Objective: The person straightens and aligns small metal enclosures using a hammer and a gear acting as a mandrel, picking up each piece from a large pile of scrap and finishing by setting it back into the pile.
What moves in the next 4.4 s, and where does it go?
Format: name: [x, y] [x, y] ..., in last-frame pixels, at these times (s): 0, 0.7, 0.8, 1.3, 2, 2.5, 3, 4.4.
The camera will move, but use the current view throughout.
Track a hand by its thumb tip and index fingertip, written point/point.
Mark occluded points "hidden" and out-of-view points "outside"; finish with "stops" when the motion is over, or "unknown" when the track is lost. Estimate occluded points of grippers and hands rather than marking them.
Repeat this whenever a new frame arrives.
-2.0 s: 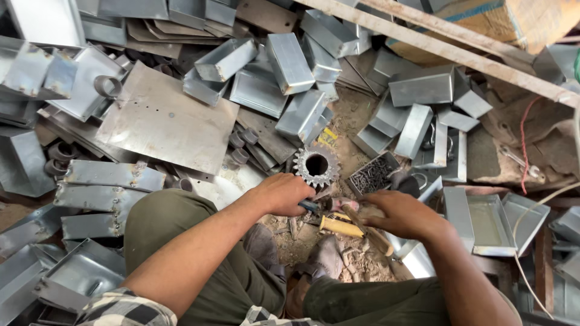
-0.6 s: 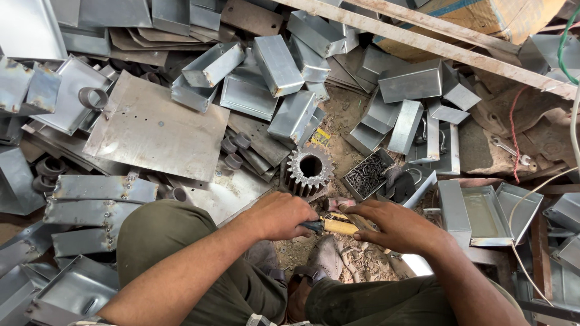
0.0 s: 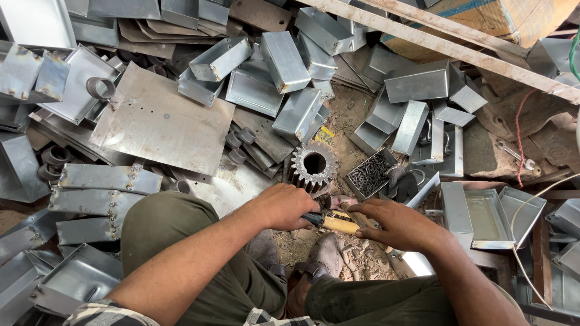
left hand: [309, 227]/[307, 218] [308, 226]/[306, 216] [308, 226]/[307, 216] [308, 227]/[308, 216] [310, 230]/[311, 221] [308, 228]/[307, 219] [310, 229]/[308, 218] [318, 228]/[340, 194]
right hand: [358, 234]/[348, 206] [356, 235]/[347, 207] [356, 235]/[345, 206] [356, 236]/[347, 207] [355, 236]/[345, 209] [356, 237]/[347, 207] [357, 238]/[348, 209] [335, 244]/[331, 206]

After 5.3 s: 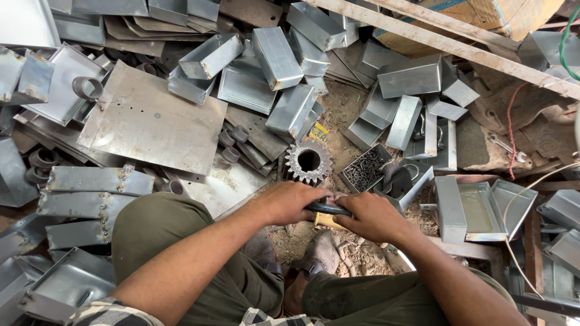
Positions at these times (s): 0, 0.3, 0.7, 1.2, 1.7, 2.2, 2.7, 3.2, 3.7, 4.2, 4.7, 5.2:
dark flat steel chisel: [324, 208] [325, 201] [323, 207] [314, 204] [318, 200] [345, 149] [337, 174] [332, 178] [332, 181] [338, 181] stops
left hand: [319, 216]/[331, 196] [305, 206]/[304, 199] [308, 216]/[308, 205] [300, 211]/[298, 202] [283, 198]/[284, 192] [284, 223]/[290, 206] stops
right hand: [338, 218]/[343, 213] [341, 214]/[349, 208] [339, 222]/[343, 212] [325, 219]/[331, 212] [332, 211]/[331, 196] [337, 165]/[338, 171] [338, 187]/[346, 190] [337, 194]/[334, 189] [332, 194]/[336, 181] [338, 193]/[343, 186] [338, 197]/[343, 184] [336, 196]/[343, 190]

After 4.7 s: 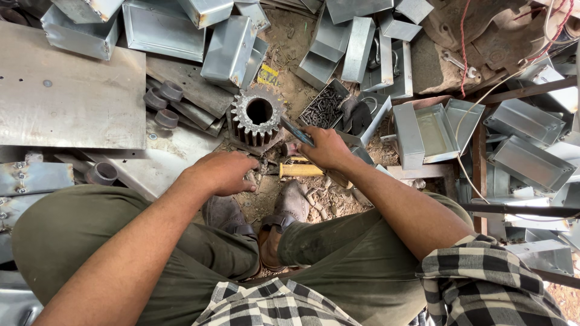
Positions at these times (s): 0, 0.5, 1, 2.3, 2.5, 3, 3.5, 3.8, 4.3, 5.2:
dark flat steel chisel: [298, 132] [299, 134] [294, 110] [297, 132] [295, 132] [291, 135] [286, 134] [290, 133] [296, 127] [292, 135]
right hand: [301, 147]/[304, 133] [299, 147]/[305, 139] [299, 127]/[302, 106] [303, 147]/[304, 131] [298, 147]/[298, 120] [289, 147]/[286, 126] [287, 151]/[284, 126] [290, 149]/[292, 118] [300, 128]/[301, 113] [293, 148]/[295, 129]

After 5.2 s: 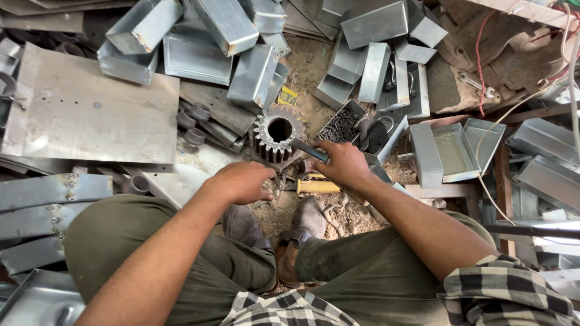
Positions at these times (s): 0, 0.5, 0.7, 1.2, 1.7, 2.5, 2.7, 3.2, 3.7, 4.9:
dark flat steel chisel: [310, 151] [310, 153] [309, 152] [309, 153] [308, 157] [309, 150] [312, 146] [310, 150] [307, 150] [306, 179]
right hand: [311, 164]/[313, 145] [311, 165]/[315, 145] [312, 166]/[317, 145] [310, 167]/[316, 147] [312, 177]/[308, 147] [314, 157]/[309, 138] [316, 146]/[313, 133] [311, 165]/[312, 144] [311, 164]/[311, 143] [316, 191]/[312, 180]

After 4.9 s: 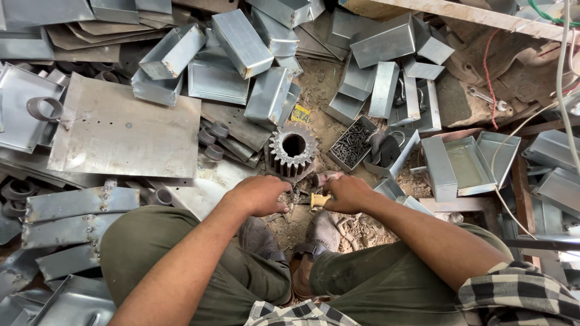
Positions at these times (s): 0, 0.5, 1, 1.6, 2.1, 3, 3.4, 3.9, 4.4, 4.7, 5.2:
dark flat steel chisel: [319, 192] [313, 176] [317, 207] [286, 183] [257, 203] [273, 195] stops
welded sheet-metal enclosure: [172, 51] [172, 51] [172, 51] [172, 51] [172, 51] [172, 51] [180, 42] [186, 47] [253, 124] [276, 141] [277, 145]
left hand: [286, 212]/[287, 191] [285, 214]/[285, 194] [287, 212]/[285, 193] [270, 181]/[272, 167] [272, 185]/[273, 167] [241, 151]/[242, 138] [185, 63]/[169, 43] [186, 40]/[181, 36] [249, 79]/[251, 89] [277, 95]/[277, 119] [281, 118]/[276, 129]
right hand: [329, 204]/[325, 193] [322, 178]/[323, 172] [325, 211]/[324, 199] [283, 207]/[284, 202] [267, 202]/[268, 201] [359, 169]/[353, 155] [342, 200]/[331, 177] [340, 202]/[329, 179] [362, 218]/[324, 173] [351, 216]/[335, 186] [387, 218]/[326, 181]

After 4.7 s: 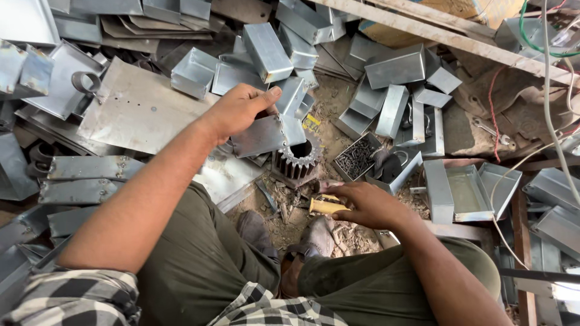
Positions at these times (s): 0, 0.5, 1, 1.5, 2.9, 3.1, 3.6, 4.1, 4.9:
welded sheet-metal enclosure: [267, 133] [269, 140] [268, 137] [265, 139] [275, 155] [292, 170] [307, 152] [313, 141] [289, 130]
left hand: [277, 95]/[275, 118] [279, 117]/[275, 128] [278, 115]/[276, 127] [280, 118]/[278, 128] [291, 139]/[285, 146] [310, 155]/[301, 159] [305, 179]/[312, 121] [301, 166]/[303, 118] [286, 154]/[290, 118]
right hand: [334, 221]/[324, 191] [357, 217]/[312, 180] [374, 222]/[301, 185] [330, 229]/[321, 195] [308, 207]/[310, 150] [311, 200]/[317, 146] [312, 180]/[326, 153] [318, 174]/[328, 147] [305, 194]/[308, 161]

